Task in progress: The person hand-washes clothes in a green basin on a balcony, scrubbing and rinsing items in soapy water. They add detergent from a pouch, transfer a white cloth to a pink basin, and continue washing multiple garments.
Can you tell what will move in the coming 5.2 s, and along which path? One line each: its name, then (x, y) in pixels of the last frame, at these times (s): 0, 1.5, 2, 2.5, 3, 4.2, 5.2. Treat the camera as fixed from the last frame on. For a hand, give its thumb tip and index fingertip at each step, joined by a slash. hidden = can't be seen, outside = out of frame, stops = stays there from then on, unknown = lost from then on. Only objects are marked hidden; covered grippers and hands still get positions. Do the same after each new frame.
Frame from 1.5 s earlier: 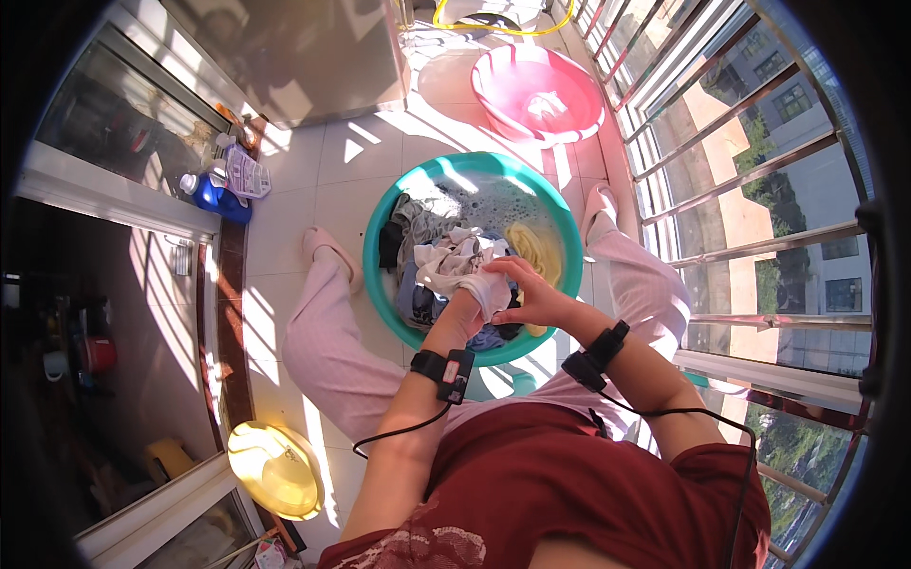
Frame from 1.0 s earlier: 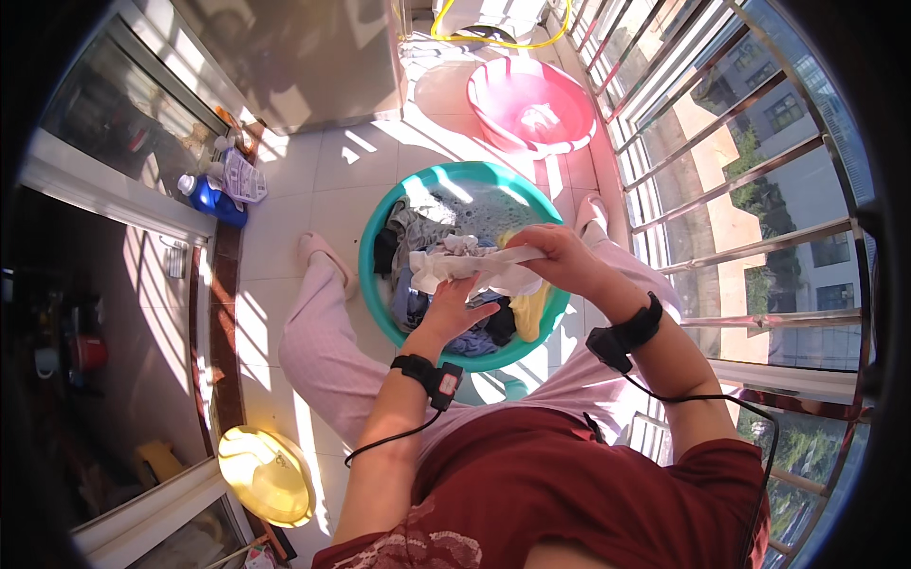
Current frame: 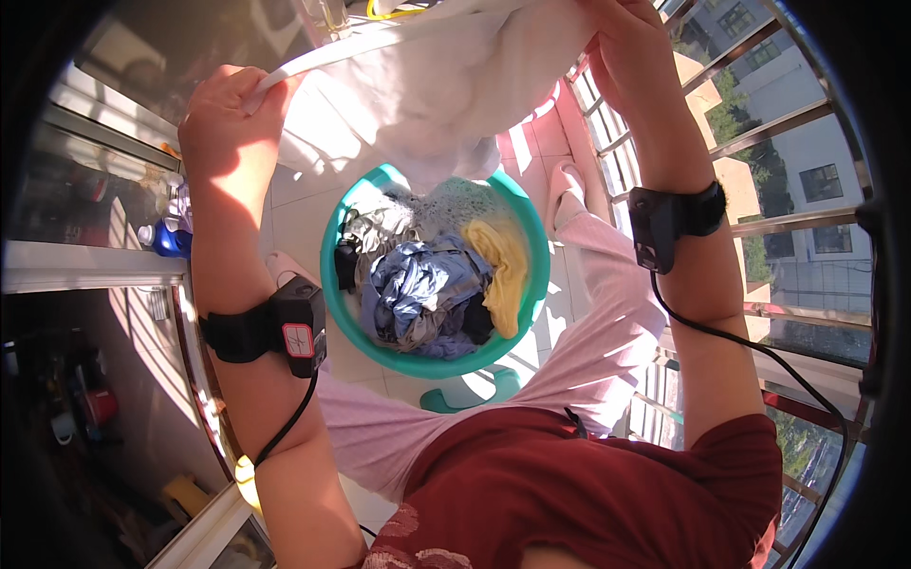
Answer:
white garment with dark print: (427, 92) (440, 201) (427, 112) (433, 216) (433, 204) (449, 223) (454, 211)
left hand: (293, 85)/(274, 89) (415, 219)/(415, 218) (417, 94)/(417, 79) (447, 288)/(433, 261) unknown
right hand: outside (460, 195)/(459, 188) (423, 134)/(407, 59) (466, 231)/(451, 219) (466, 198)/(456, 187) (476, 233)/(475, 230) (484, 216)/(483, 207)

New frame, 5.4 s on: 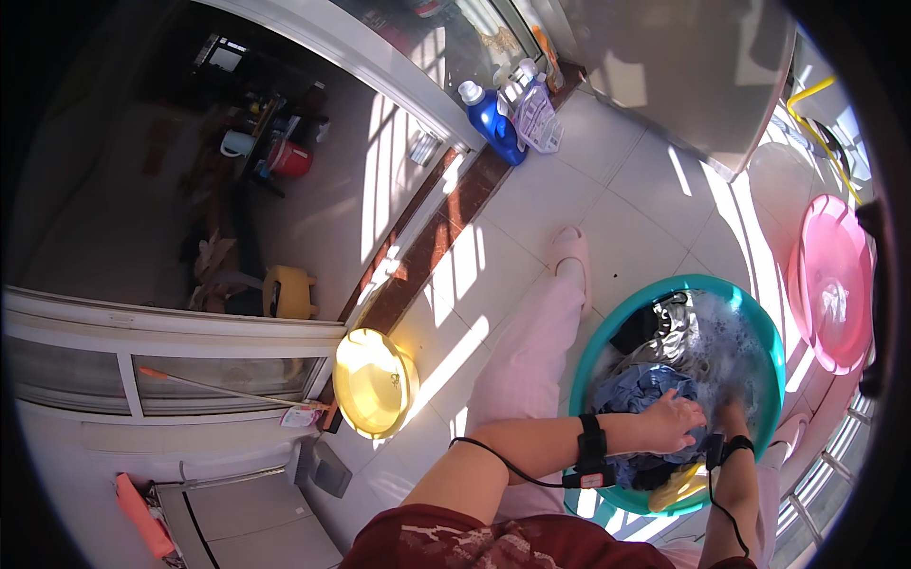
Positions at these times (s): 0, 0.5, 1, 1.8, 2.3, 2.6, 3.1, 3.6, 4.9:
white garment with dark print: (727, 373) (765, 397) (749, 375) (718, 382) (724, 396) (722, 400) (705, 375) (721, 408) (706, 379)
left hand: (688, 445)/(700, 426) (691, 447)/(701, 430) (697, 448)/(706, 431) (698, 402)/(697, 398) (726, 389)/(728, 396) (728, 375)/(731, 381) (704, 357)/(705, 365) (734, 382)/(737, 389) (705, 373)/(704, 370)
right hand: (717, 402)/(722, 394) (815, 396)/(816, 385) (776, 375)/(776, 366) (716, 400)/(728, 387) (724, 410)/(716, 410) (743, 390)/(742, 396) (705, 397)/(712, 385) (736, 402)/(733, 405) (712, 397)/(717, 381)

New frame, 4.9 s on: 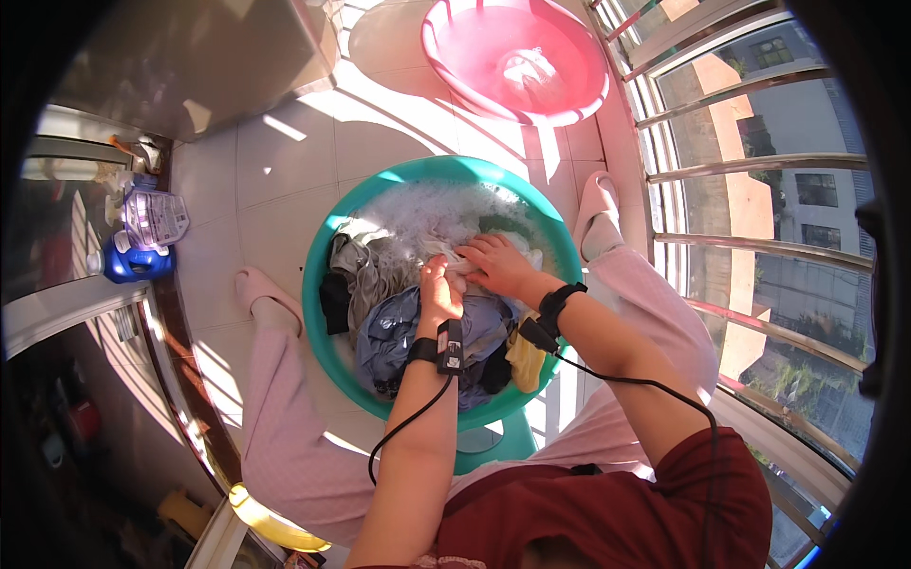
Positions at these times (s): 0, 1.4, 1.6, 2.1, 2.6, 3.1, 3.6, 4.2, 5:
white garment with dark print: (450, 259) (450, 246) (475, 264) (462, 239) (450, 247) (471, 261) (453, 253) (456, 259) (468, 244)
left hand: (444, 256)/(444, 252) (437, 256)/(424, 254) (440, 246)/(457, 245) (426, 227)/(428, 222) (451, 256)/(451, 262) (452, 244)/(468, 246) (427, 254)/(415, 248) (405, 335)/(399, 307) (411, 317)/(411, 299)
right hand: (471, 267)/(460, 251) (464, 268)/(464, 254) (466, 298)/(470, 298) (478, 221)/(485, 216) (460, 266)/(467, 245) (456, 287)/(464, 283) (482, 268)/(474, 249) (490, 258)/(491, 229) (493, 253)/(494, 237)

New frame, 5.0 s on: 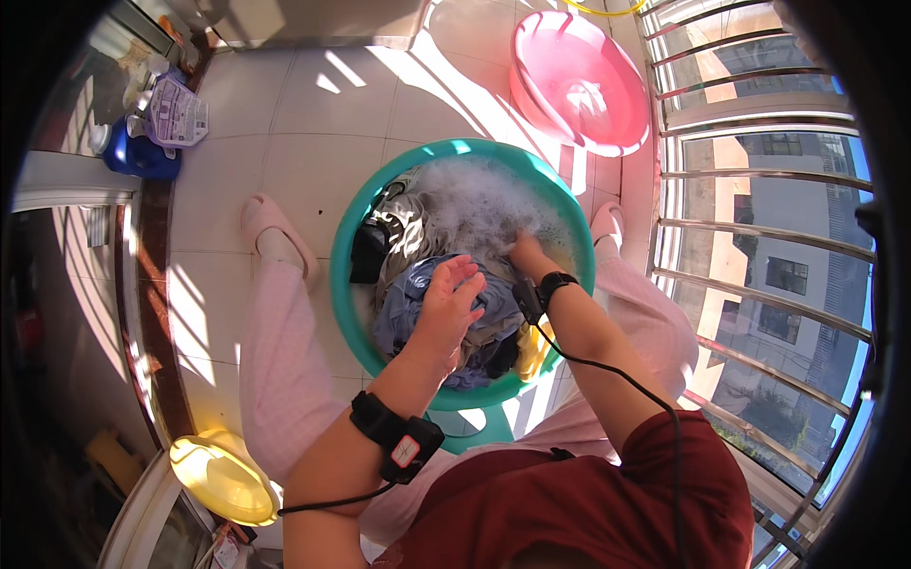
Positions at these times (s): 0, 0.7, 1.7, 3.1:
white garment with dark print: (488, 235) (523, 289) (479, 302) (482, 275)
left hand: (479, 274)/(471, 260) (473, 271)/(481, 248) (435, 300)/(437, 289) (412, 248)/(419, 232)
right hand: (510, 248)/(513, 234) (598, 303)/(586, 270) (497, 331)/(501, 302) (535, 256)/(524, 251)

